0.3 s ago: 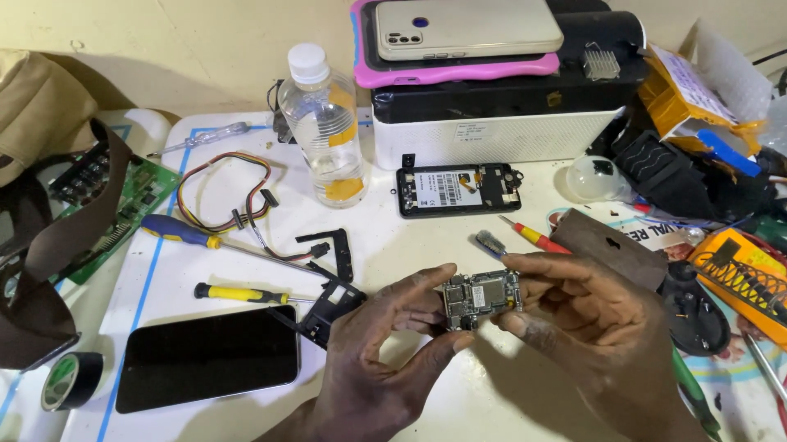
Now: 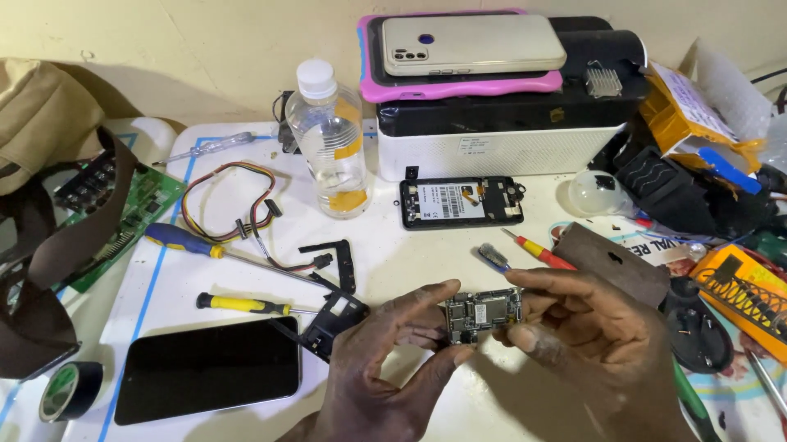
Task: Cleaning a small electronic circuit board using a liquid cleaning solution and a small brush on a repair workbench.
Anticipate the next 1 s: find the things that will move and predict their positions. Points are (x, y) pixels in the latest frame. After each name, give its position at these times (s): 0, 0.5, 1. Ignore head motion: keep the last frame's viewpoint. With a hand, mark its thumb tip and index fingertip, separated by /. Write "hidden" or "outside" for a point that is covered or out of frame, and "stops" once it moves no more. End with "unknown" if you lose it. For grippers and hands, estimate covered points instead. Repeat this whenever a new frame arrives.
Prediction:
left hand: (471, 348)/(449, 285) (458, 341)/(449, 279) (445, 323)/(456, 314)
right hand: (518, 337)/(515, 279) (519, 323)/(511, 286) (525, 334)/(524, 314)

